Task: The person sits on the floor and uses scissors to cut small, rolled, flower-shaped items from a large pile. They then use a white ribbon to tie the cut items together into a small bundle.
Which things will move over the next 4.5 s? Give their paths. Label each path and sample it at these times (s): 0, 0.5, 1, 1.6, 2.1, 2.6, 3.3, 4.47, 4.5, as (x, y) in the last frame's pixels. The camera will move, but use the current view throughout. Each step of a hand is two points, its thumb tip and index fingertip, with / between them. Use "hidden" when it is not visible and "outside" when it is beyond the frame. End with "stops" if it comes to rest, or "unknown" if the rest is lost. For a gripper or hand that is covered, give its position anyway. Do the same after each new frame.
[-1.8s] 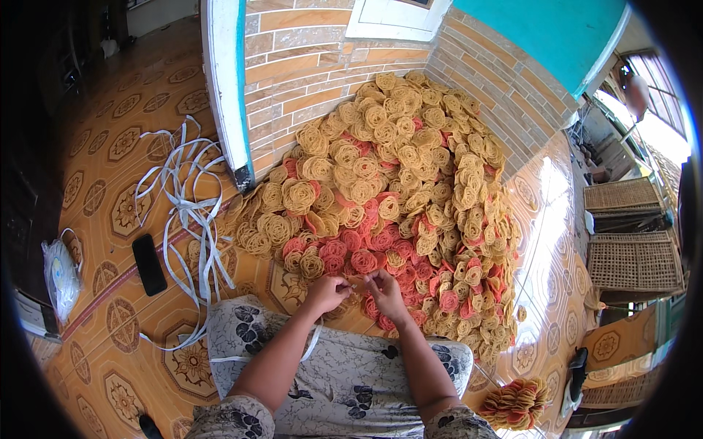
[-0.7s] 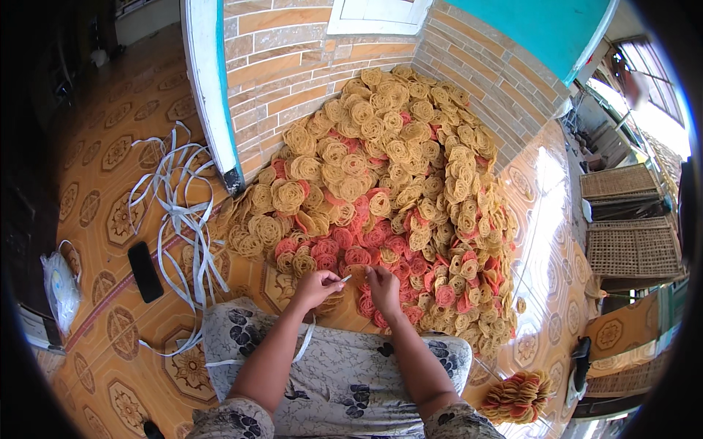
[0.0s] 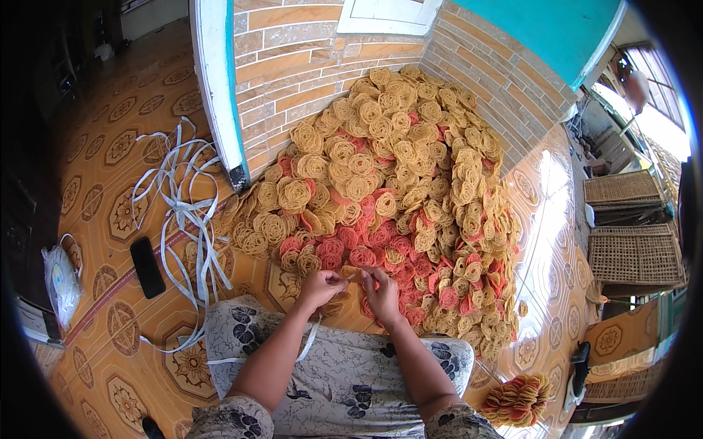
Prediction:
yellow flower-shaped cracker: (350, 273) (349, 273) (352, 277) (350, 273) (348, 288) hidden hidden hidden hidden
yellow flower-shaped cracker: hidden hidden hidden hidden hidden (403, 234) (356, 270) hidden hidden
right hand: (362, 275)/(362, 269) (359, 277)/(359, 271) (357, 280)/(357, 273) (360, 281)/(361, 271) (361, 271)/(363, 266) (414, 239)/(411, 238) (366, 273)/(365, 271) (368, 263)/(370, 259) (368, 263)/(370, 261)

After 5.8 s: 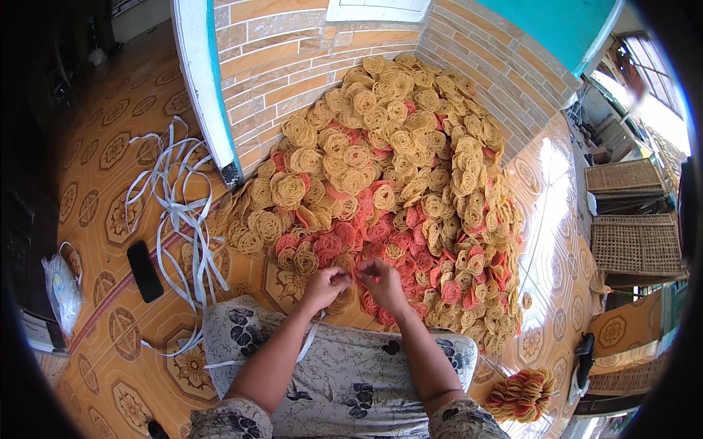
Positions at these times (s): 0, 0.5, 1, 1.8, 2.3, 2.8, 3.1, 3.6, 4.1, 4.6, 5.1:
white ribbon: (310, 340) (310, 340) (310, 339) (312, 339) (311, 340) (310, 337) (303, 335) (324, 257) (315, 256) (292, 324) (293, 336)
red flower-shaped cracker: hidden hidden hidden (352, 264) (351, 267) (349, 280) (356, 292) hidden hidden hidden hidden
left hand: (349, 274)/(348, 272) (352, 279)/(351, 276) (350, 278)/(349, 275) (351, 275)/(347, 274) (350, 277)/(346, 276) (345, 264)/(343, 251) (350, 287)/(351, 284) (327, 261)/(325, 263) (320, 261)/(320, 257) (327, 280)/(325, 278) (332, 277)/(333, 279)
right hand: (359, 275)/(362, 267) (399, 246)/(403, 238) (403, 243)/(408, 237) (361, 268)/(363, 268) (358, 272)/(360, 269) (362, 276)/(366, 271) (367, 284)/(369, 278) unknown

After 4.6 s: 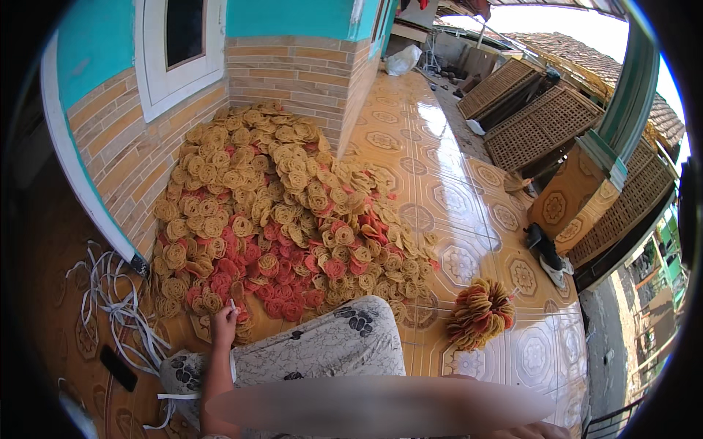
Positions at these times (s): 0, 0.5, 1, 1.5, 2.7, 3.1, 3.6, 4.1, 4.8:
white ribbon: (233, 357) (232, 360) (238, 371) (212, 328) (196, 377) (199, 326) (221, 282) (221, 299) (232, 308)
left hand: (237, 310)/(237, 310) (237, 305)/(240, 306) (263, 311)/(262, 313) (233, 335)/(230, 336) (194, 401)/(176, 381) (140, 335)/(151, 340) (267, 286)/(273, 275) (240, 309)/(244, 315) (245, 313)/(251, 315)

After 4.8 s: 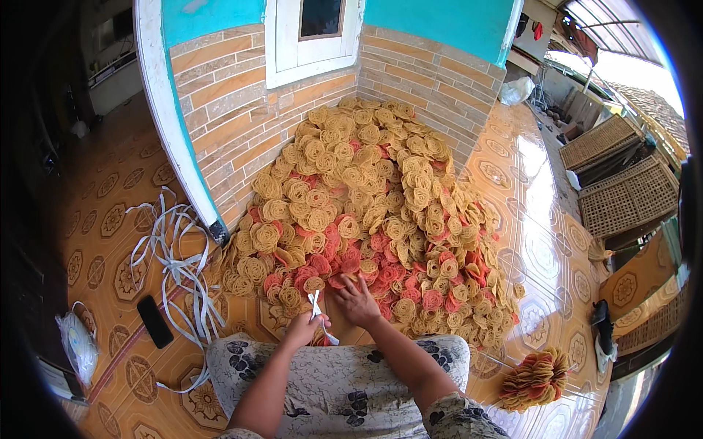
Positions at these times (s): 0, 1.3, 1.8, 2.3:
white ribbon: (317, 313) (327, 324) (327, 293) (327, 293)
left hand: (322, 315)/(326, 317) (324, 325)/(324, 319) (400, 345)/(421, 344) (393, 311)/(397, 300)
right hand: (341, 305)/(335, 293) (431, 251)/(442, 241) (465, 337)/(490, 329) (411, 281)/(436, 261)

